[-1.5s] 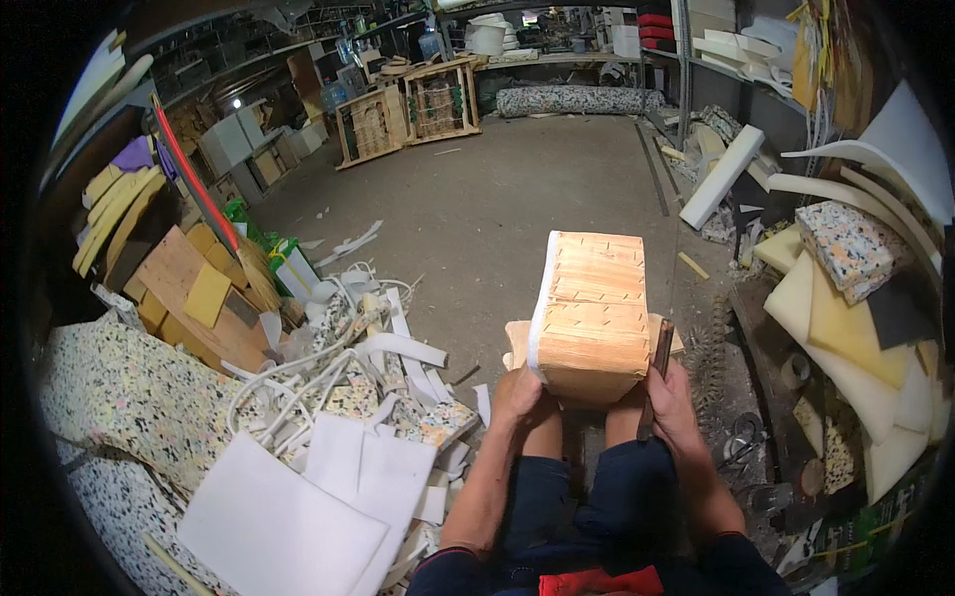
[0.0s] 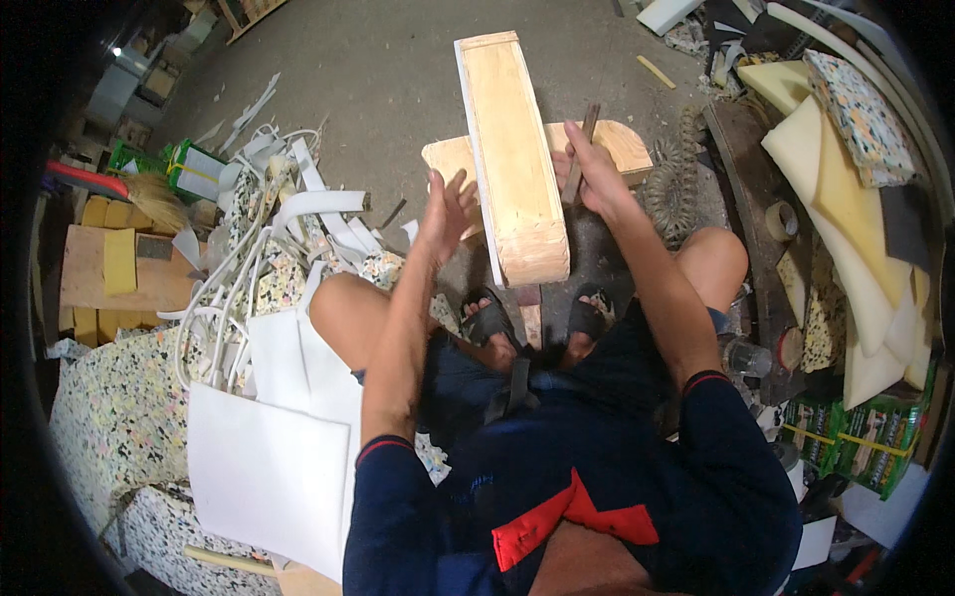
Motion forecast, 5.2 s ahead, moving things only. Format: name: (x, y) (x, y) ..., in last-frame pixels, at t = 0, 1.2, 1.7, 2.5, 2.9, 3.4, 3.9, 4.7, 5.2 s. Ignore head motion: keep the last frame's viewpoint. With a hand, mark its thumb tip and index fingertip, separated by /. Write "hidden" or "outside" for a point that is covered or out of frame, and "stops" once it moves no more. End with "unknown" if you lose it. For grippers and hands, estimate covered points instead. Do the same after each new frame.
curved plywood armrest frame with white foam edging: (512, 156) (501, 145) (498, 138) (494, 153) stops
long knife with wooden handle: (592, 113) (563, 147) (543, 148) (571, 161) (569, 162) (567, 162) (580, 148) stops
left hand: (429, 169)/(463, 174) (460, 189)/(472, 183) (446, 176)/(463, 176) (415, 192)/(419, 209) (418, 198)/(417, 209) (415, 192)/(416, 212) (420, 194)/(419, 213) (426, 194)/(421, 216) (432, 197)/(425, 204)
right hand: (569, 126)/(569, 151) (536, 177)/(528, 178) (520, 179)/(518, 177) (551, 197)/(550, 204) (549, 197)/(550, 206) (549, 201)/(552, 207) (572, 184)/(577, 183) (572, 187)/(581, 183) (577, 181)/(589, 170)

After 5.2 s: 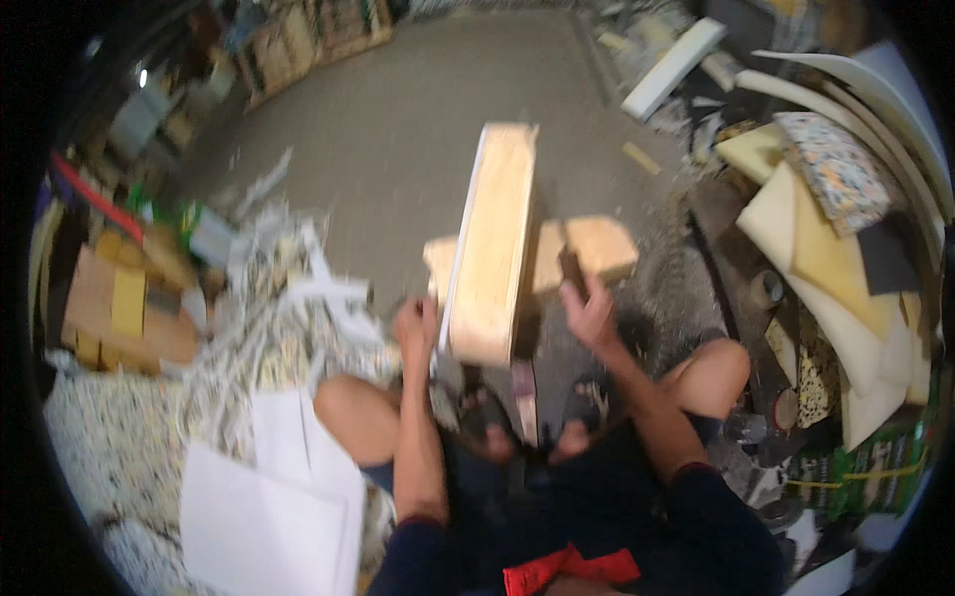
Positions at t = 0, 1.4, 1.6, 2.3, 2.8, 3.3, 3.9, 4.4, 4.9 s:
long knife with wooden handle: (567, 253) (509, 365) (501, 364) (505, 361) (513, 371) (506, 378) (502, 394) (636, 297) (687, 296)
small white foam offcut: hidden hidden hidden hidden (438, 333) (434, 338) (425, 352) hidden hidden
left hand: (432, 296)/(426, 302) (446, 350)/(437, 348) (444, 346)/(435, 345) (440, 345)/(434, 344) (436, 346)/(431, 345) (433, 354)/(428, 353) (417, 364)/(413, 362) (311, 580)/(273, 547) outside
right hand: (565, 282)/(577, 270) (564, 389)/(563, 359) (569, 389)/(568, 360) (560, 390)/(558, 360) (570, 393)/(568, 364) (574, 394)/(571, 368) (600, 398)/(596, 375) (621, 315)/(633, 303) (627, 317)/(636, 308)

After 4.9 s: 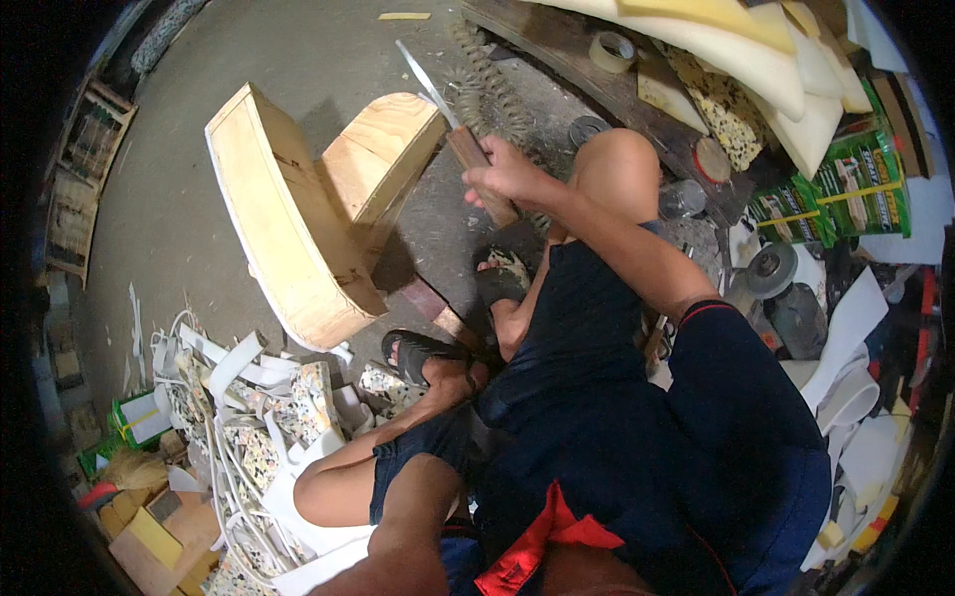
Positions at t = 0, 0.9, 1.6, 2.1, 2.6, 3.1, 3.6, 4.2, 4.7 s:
long knife with wooden handle: (452, 124) (719, 196) (716, 211) (541, 65) (536, 72) stops
right hand: (463, 175)/(469, 158) (728, 239)/(730, 210) (727, 246)/(722, 224) (568, 66)/(571, 56) (518, 59)/(518, 53) (457, 286)/(453, 283) (458, 283)/(461, 282) (455, 284)/(459, 282) (468, 292)/(469, 280)

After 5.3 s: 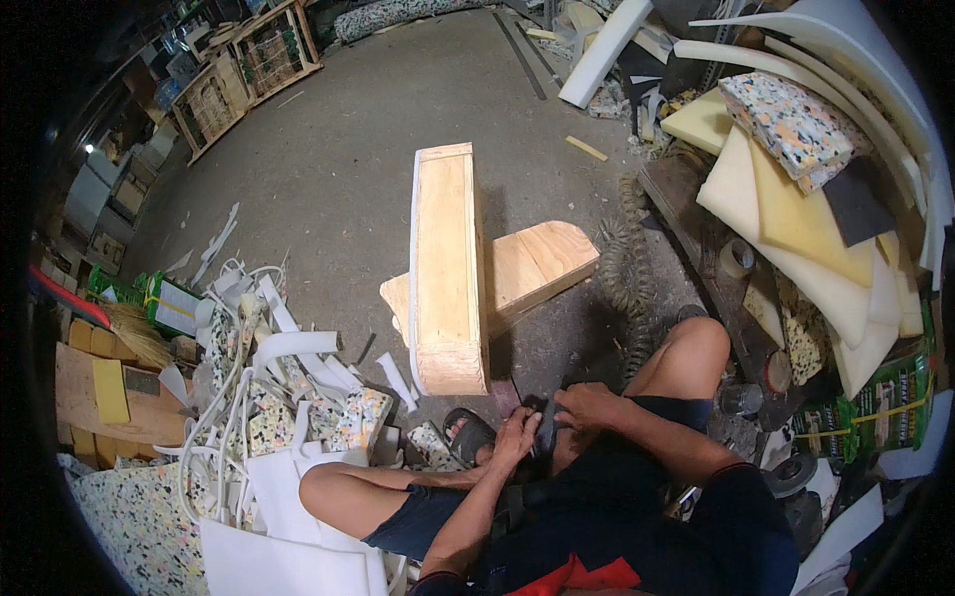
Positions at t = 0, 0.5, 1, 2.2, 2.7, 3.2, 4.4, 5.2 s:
left hand: (538, 418)/(531, 415) (542, 429)/(534, 422) (542, 465)/(538, 459) (539, 476)/(538, 476) (550, 473)/(555, 465) (484, 441)/(486, 432) (480, 544)/(463, 526) (414, 532)/(408, 507)
right hand: (559, 420)/(564, 404) (560, 418)/(565, 403) (562, 417)/(567, 403) (564, 417)/(569, 402) (565, 417)/(571, 401) (568, 415)/(568, 399) (508, 530)/(473, 506) (464, 461)/(441, 414)

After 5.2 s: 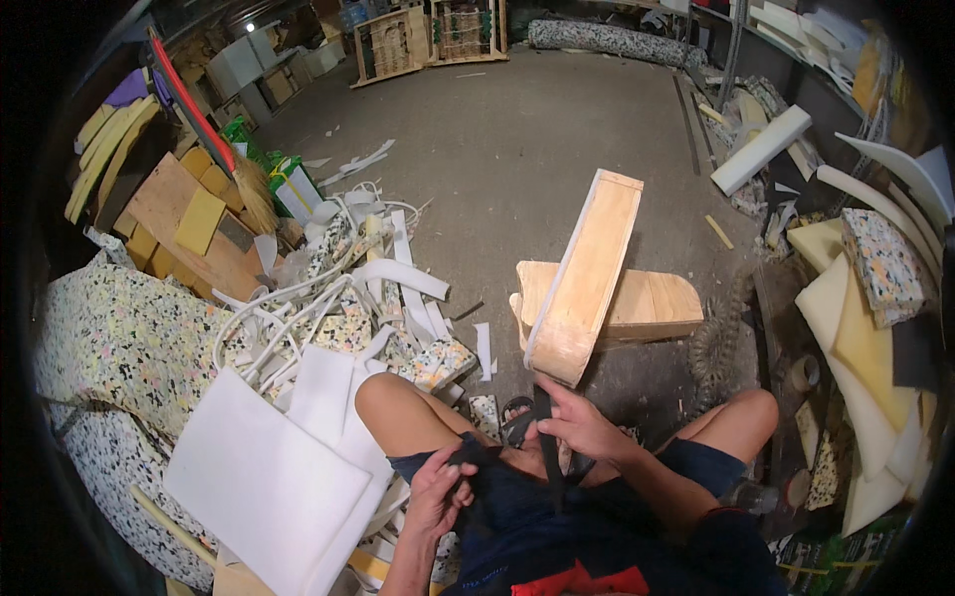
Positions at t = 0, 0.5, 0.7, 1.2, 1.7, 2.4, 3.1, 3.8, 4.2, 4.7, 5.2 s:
left hand: (454, 469)/(457, 447) (547, 475)/(559, 467) (532, 475)/(540, 473) (529, 469)/(534, 469) (522, 498)/(540, 473) (503, 504)/(504, 487) (481, 474)/(485, 500) (529, 491)/(523, 477) (524, 498)/(526, 483) (514, 480)/(520, 481) (526, 485)/(525, 477)
right hand: (539, 425)/(536, 379) (528, 431)/(522, 440) (543, 467)/(550, 476) (532, 503)/(522, 493) (537, 480)/(519, 480) (577, 486)/(567, 486) (633, 479)/(615, 486) (495, 469)/(492, 469) (540, 494)/(525, 475) (538, 493)/(540, 479) (533, 496)/(531, 474)

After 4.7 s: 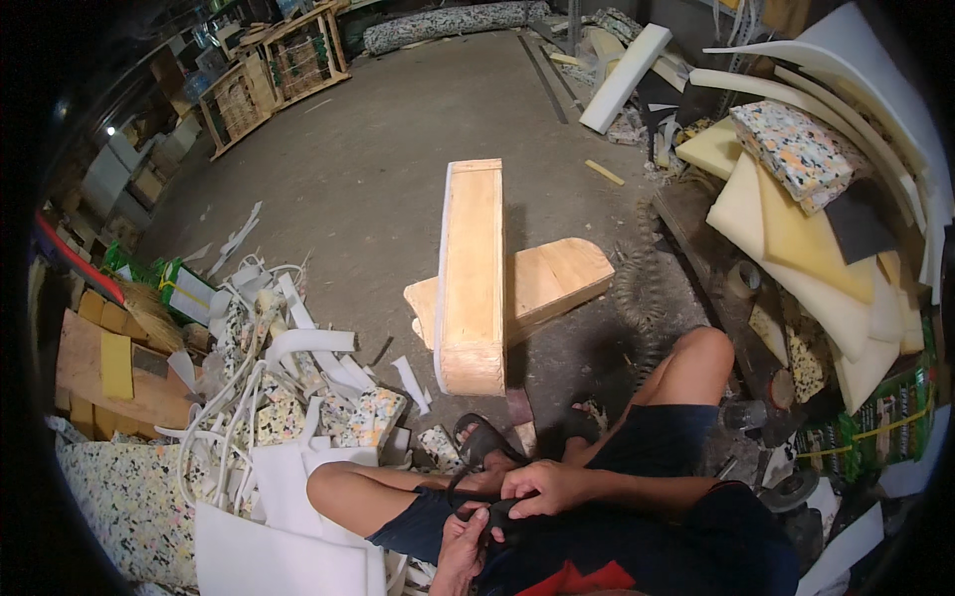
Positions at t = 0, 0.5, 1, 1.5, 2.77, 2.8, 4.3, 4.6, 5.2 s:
left hand: (485, 511)/(492, 509) (498, 512)/(494, 505) (520, 535)/(507, 534) (514, 530)/(503, 521) (519, 549)/(510, 546) (517, 552)/(507, 550) (491, 461)/(480, 460) stops
right hand: (511, 517)/(509, 501) (507, 523)/(495, 503) (527, 521)/(527, 516) (527, 521)/(522, 517) (525, 533)/(518, 535) (526, 536)/(519, 536) (596, 403)/(604, 388) stops

